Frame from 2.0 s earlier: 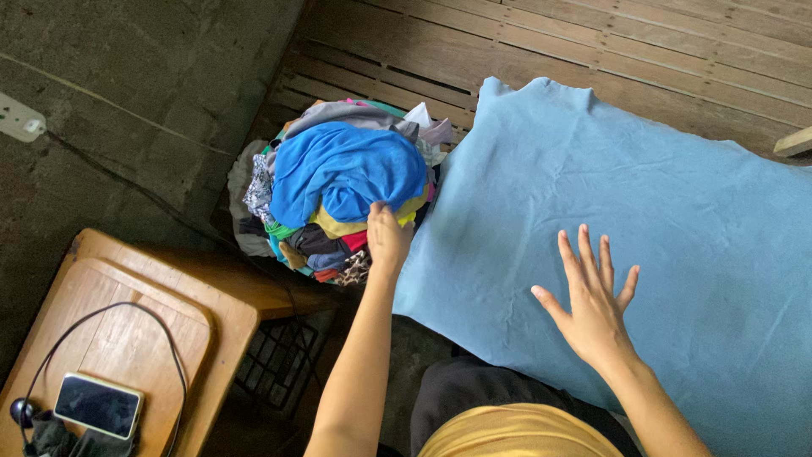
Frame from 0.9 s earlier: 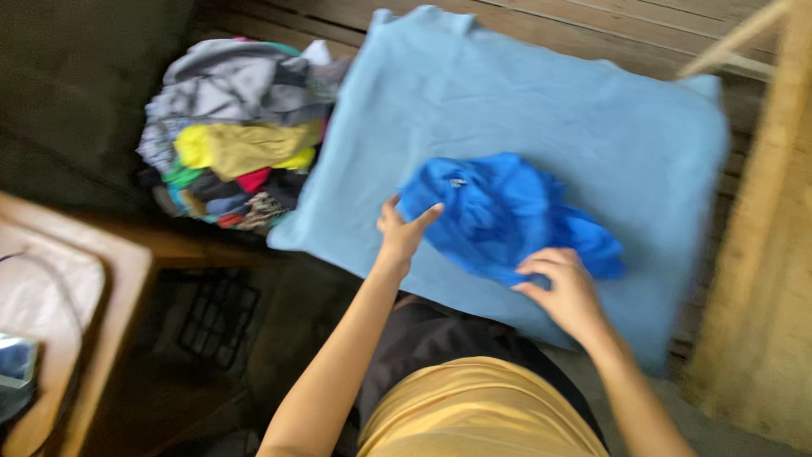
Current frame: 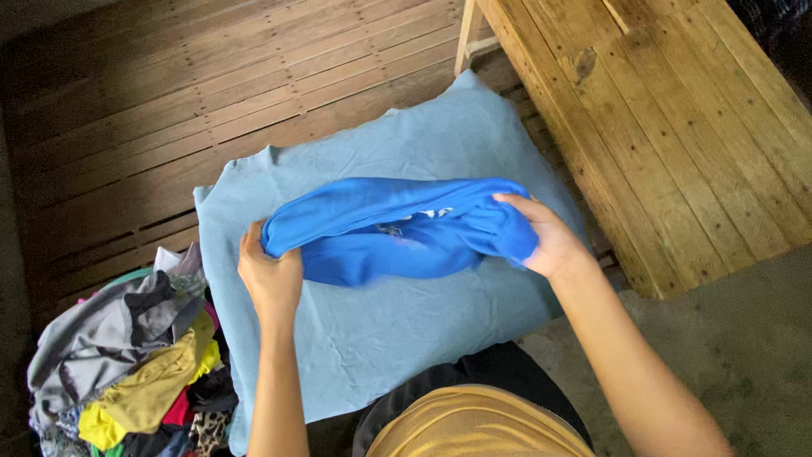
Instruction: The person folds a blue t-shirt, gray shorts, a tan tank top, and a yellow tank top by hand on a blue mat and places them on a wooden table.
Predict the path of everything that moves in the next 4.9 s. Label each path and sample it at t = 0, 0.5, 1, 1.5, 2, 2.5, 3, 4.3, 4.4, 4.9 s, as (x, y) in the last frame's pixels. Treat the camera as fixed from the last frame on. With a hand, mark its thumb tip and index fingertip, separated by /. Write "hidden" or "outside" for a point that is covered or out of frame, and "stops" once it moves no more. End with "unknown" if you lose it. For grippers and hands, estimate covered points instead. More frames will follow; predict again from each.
blue t-shirt with white lettering: (396, 231) (385, 263) (405, 200) (359, 280) (387, 239) (389, 241) (388, 245) (419, 230) (417, 230) (369, 250)
left hand: (289, 238)/(279, 225) (317, 250)/(349, 228) (302, 218)/(313, 203) (295, 254)/(329, 243) (204, 274)/(260, 255) (267, 319)/(234, 316) (288, 295)/(284, 287) (306, 299)/(300, 308) (277, 301)/(276, 309) (205, 293)/(202, 289)
right hand: (493, 200)/(471, 200) (421, 249)/(400, 251) (477, 177)/(466, 156) (447, 257)/(437, 237) (480, 158)/(466, 172) (506, 210)/(510, 195) (438, 195)/(438, 186) (451, 225)/(465, 208) (465, 239)/(472, 226) (506, 216)/(473, 213)

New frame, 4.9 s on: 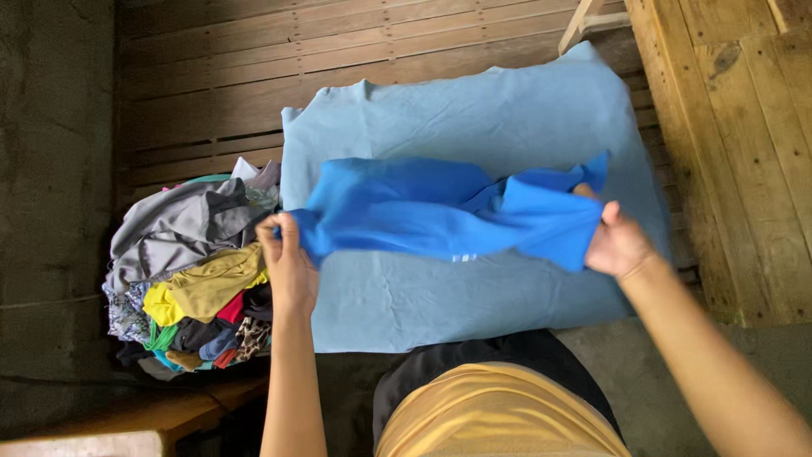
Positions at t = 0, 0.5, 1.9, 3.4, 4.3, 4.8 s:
blue t-shirt with white lettering: (444, 213) (454, 220) (473, 160) (453, 166) (455, 167) (482, 105)
left hand: (287, 217)/(284, 213) (321, 238)/(317, 213) (364, 274)/(354, 263) (244, 227)/(250, 210) (151, 69)/(167, 63) (215, 220)/(226, 204)
right hand: (615, 205)/(573, 196) (605, 219)/(602, 206) (608, 250)/(617, 230) (692, 149)/(684, 131) outside (763, 123)/(762, 127)

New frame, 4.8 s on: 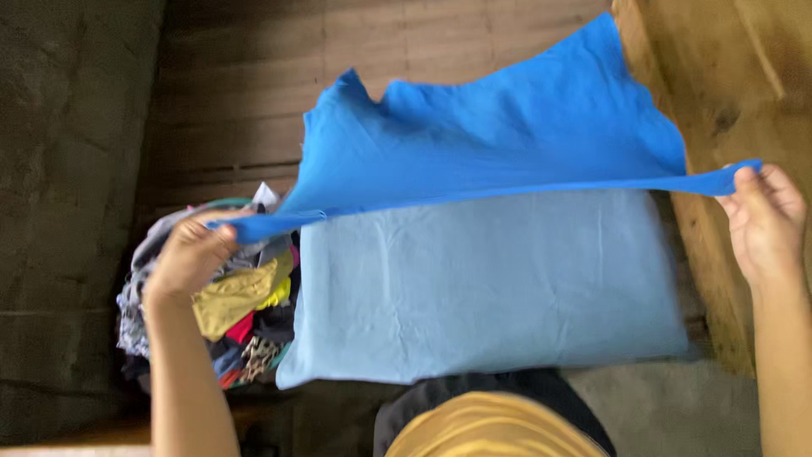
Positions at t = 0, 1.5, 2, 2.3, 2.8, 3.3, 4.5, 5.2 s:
blue t-shirt with white lettering: (488, 142) (490, 216) (478, 216) (467, 147) (476, 175) (486, 200) stops
left hand: (232, 228)/(244, 214) (349, 275)/(337, 277) (322, 277)/(322, 269) (277, 139)/(271, 119) (315, 233)/(311, 218) (330, 270)/(318, 251) (391, 251)/(383, 217) (351, 184)/(334, 175)
right hand: (743, 175)/(743, 179) (626, 272)/(655, 274) (629, 244)/(634, 245) (674, 117)/(689, 99) (637, 214)/(632, 211) (630, 263)/(624, 259) (571, 235)/(584, 200) (585, 166)/(600, 137)

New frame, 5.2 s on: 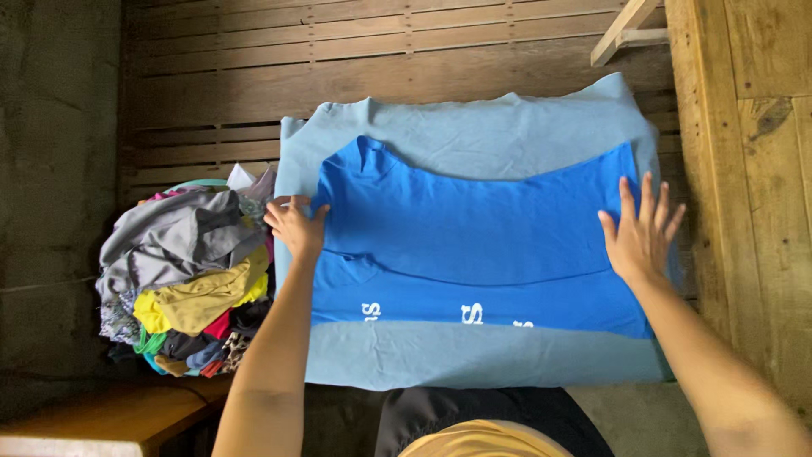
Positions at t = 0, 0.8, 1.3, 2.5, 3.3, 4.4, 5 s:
blue t-shirt with white lettering: (476, 248) (476, 237) (485, 262) (477, 281) (422, 287) (412, 270) (428, 280)
left hand: (325, 210)/(305, 202) (344, 147)/(333, 135) (309, 234)/(310, 228) (338, 295)/(327, 260) (375, 284)/(340, 246) (469, 273)/(454, 223) (335, 238)/(329, 210)
right hand: (600, 211)/(624, 176) (616, 129)/(622, 121) (654, 250)/(655, 244) (622, 270)/(623, 254) (420, 300)/(442, 255) (462, 265)/(470, 226) (391, 271)/(405, 241)

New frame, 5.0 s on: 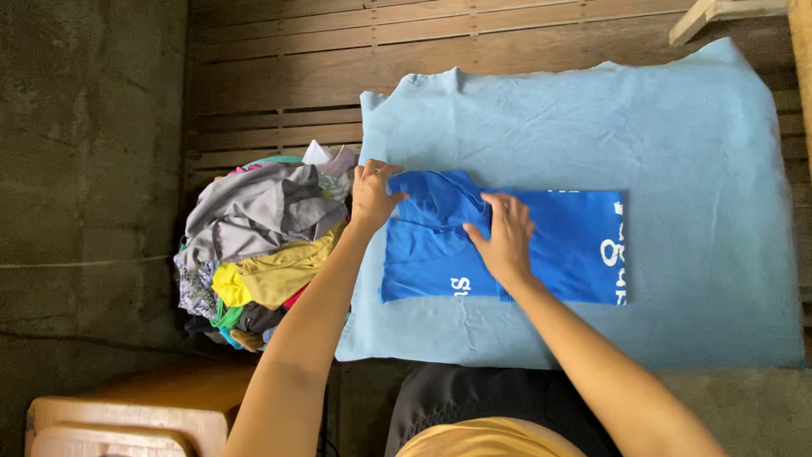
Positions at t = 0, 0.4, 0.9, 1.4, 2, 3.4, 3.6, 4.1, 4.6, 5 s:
blue t-shirt with white lettering: (501, 241) (493, 246) (494, 238) (497, 231) (490, 233) (537, 298) (681, 350) outside outside outside
left hand: (404, 199)/(401, 171) (399, 199)/(398, 182) (392, 195)/(391, 184) (390, 190)/(387, 180) (427, 279)/(453, 255) (525, 285)/(579, 257) (662, 333)/(675, 314) outside outside (707, 325)/(723, 320)
right hand: (466, 228)/(483, 198) (425, 190)/(429, 183) (415, 188)/(424, 178) (431, 279)/(412, 263) (571, 240)/(621, 211) (558, 306)/(559, 272) (735, 375)/(739, 348) outside outside outside

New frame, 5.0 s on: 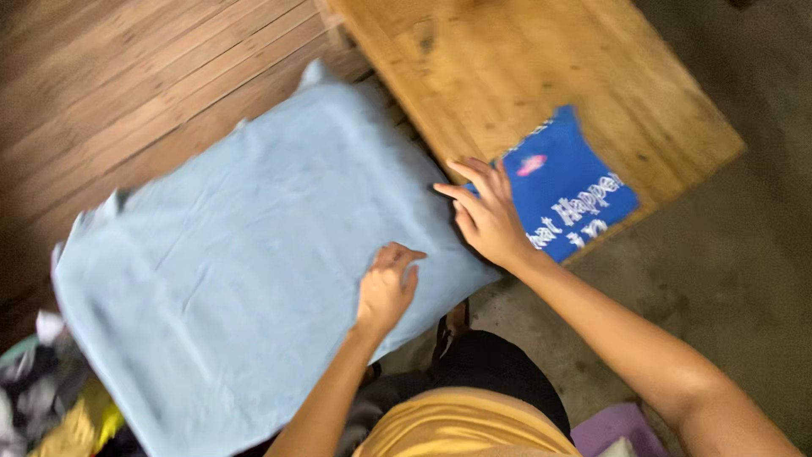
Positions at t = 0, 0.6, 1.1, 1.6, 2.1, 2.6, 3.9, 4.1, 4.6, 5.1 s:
gray shorts: (35, 387) (35, 387) (33, 382) (102, 321) (290, 284) (290, 277) (289, 271) (244, 292) (120, 371) (184, 254)
left hand: (413, 268)/(422, 257) (148, 391)/(130, 381) (61, 388)/(63, 381) outside (244, 288)/(269, 272) (185, 314)/(260, 294) (299, 319)/(285, 295) (284, 312)/(266, 302) (93, 302)/(49, 278) (71, 281)/(74, 246)
right hand: (457, 206)/(439, 189) (220, 326)/(186, 306) (235, 325)/(210, 300) (183, 311)/(182, 290) (271, 280)/(275, 264) (338, 243)/(304, 251) (332, 278)/(313, 265) (281, 268)/(282, 254) (113, 338)/(64, 273) (231, 154)/(203, 137)

